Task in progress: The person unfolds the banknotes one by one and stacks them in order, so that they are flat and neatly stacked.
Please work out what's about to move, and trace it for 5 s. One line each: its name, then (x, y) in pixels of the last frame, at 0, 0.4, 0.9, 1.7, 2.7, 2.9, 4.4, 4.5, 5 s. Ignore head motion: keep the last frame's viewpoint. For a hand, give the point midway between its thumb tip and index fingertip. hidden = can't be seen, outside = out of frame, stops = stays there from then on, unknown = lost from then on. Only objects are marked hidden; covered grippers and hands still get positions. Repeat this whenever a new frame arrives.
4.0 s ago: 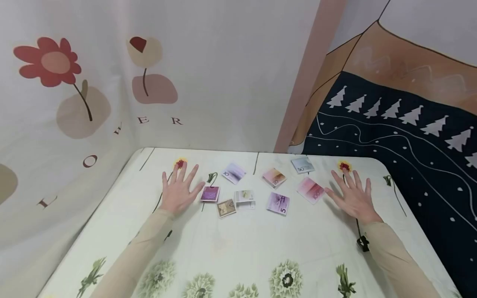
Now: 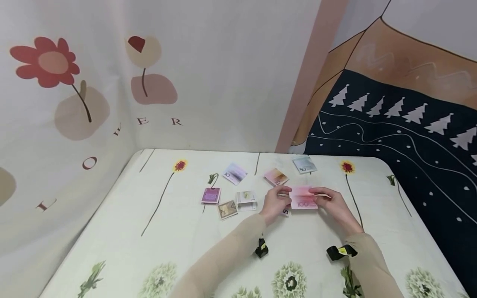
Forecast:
pink 100 banknote: (303, 198) (296, 201) (289, 203) (273, 207) (272, 212) (272, 211) (264, 219) (263, 220) (260, 225)
left hand: (286, 197) (279, 200) (273, 202) (263, 205) (261, 209) (257, 209) (233, 217) (232, 218) (229, 224)
right hand: (307, 194) (300, 199) (291, 203) (266, 205) (271, 208) (274, 207) (282, 216) (281, 217) (276, 220)

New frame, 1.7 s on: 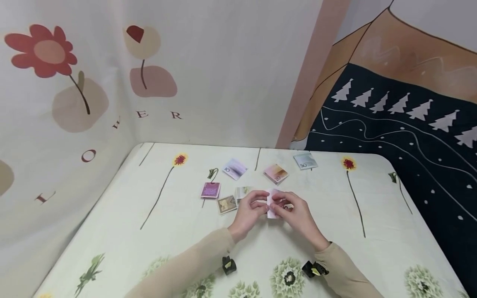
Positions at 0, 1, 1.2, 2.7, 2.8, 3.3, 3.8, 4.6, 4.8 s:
pink 100 banknote: (273, 204) (272, 208) (271, 207) (262, 214) (261, 215) (258, 220) (254, 225) stops
left hand: (263, 201) (260, 205) (257, 205) (233, 212) (232, 214) (229, 219) (225, 223) stops
right hand: (266, 201) (271, 204) (274, 203) (282, 213) (281, 213) (276, 217) (272, 223) stops

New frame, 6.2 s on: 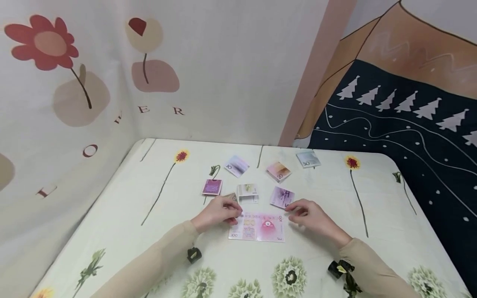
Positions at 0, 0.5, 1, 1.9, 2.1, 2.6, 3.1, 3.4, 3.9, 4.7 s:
blue-green 50 banknote: (308, 160) (308, 160) (308, 160) (308, 159) (307, 160) (306, 163) (305, 166) (305, 167) (304, 167) (304, 173)
left hand: (234, 213) (240, 199) (250, 190) (279, 183) (282, 184) (287, 182) (296, 172) (298, 169) (295, 167) (294, 173)
right hand: (281, 216) (295, 199) (305, 184) (311, 159) (308, 160) (307, 165) (307, 168) (307, 169) (307, 170) (304, 177)

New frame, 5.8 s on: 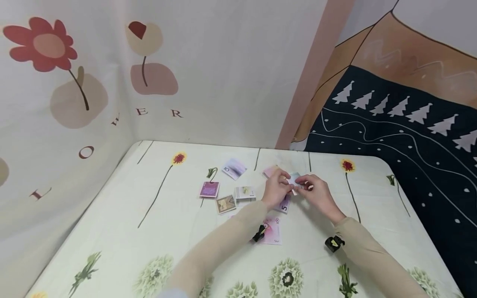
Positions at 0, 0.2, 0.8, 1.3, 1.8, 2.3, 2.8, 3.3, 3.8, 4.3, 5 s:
blue-green 50 banknote: (294, 180) (291, 184) (286, 194) (282, 196) (281, 203) (279, 206) (273, 209) (264, 211) (260, 215) (257, 221) (255, 227)
left hand: (286, 182) (284, 184) (279, 191) (276, 191) (266, 197) (254, 203) (242, 205) (233, 208) (230, 213) (228, 218) (226, 226)
right hand: (290, 186) (287, 188) (281, 194) (279, 191) (285, 199) (292, 205) (290, 208) (283, 209) (279, 212) (277, 219) (272, 224)

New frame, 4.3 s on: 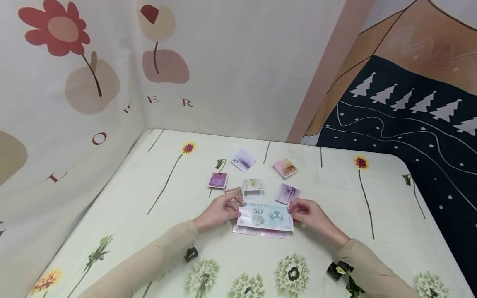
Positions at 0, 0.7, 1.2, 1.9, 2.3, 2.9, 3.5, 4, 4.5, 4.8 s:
left hand: (236, 211) (233, 218) (234, 218) (234, 218) (233, 218) (236, 219) (239, 207) (243, 195) (251, 188) (256, 186)
right hand: (285, 215) (279, 219) (277, 220) (276, 219) (276, 220) (277, 219) (283, 206) (290, 187) (290, 176) (288, 174)

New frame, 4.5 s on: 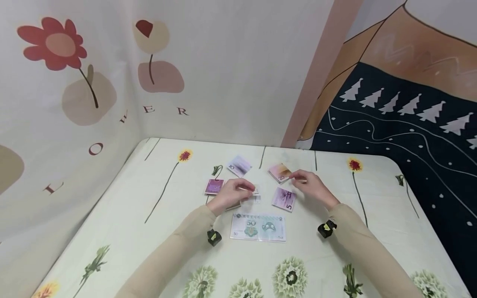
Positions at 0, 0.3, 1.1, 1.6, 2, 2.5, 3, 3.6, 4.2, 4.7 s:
orange-pink 20 banknote: (280, 172) (280, 173) (279, 173) (278, 174) (277, 174) (277, 174) (278, 175) (277, 175) (279, 176) (283, 185)
left hand: (247, 192) (251, 190) (263, 177) (264, 179) (267, 175) (264, 174) (266, 174) (267, 172) (271, 175) (276, 180)
right hand: (286, 180) (283, 178) (279, 172) (278, 173) (278, 173) (279, 174) (279, 176) (272, 177) (273, 179) (278, 184)

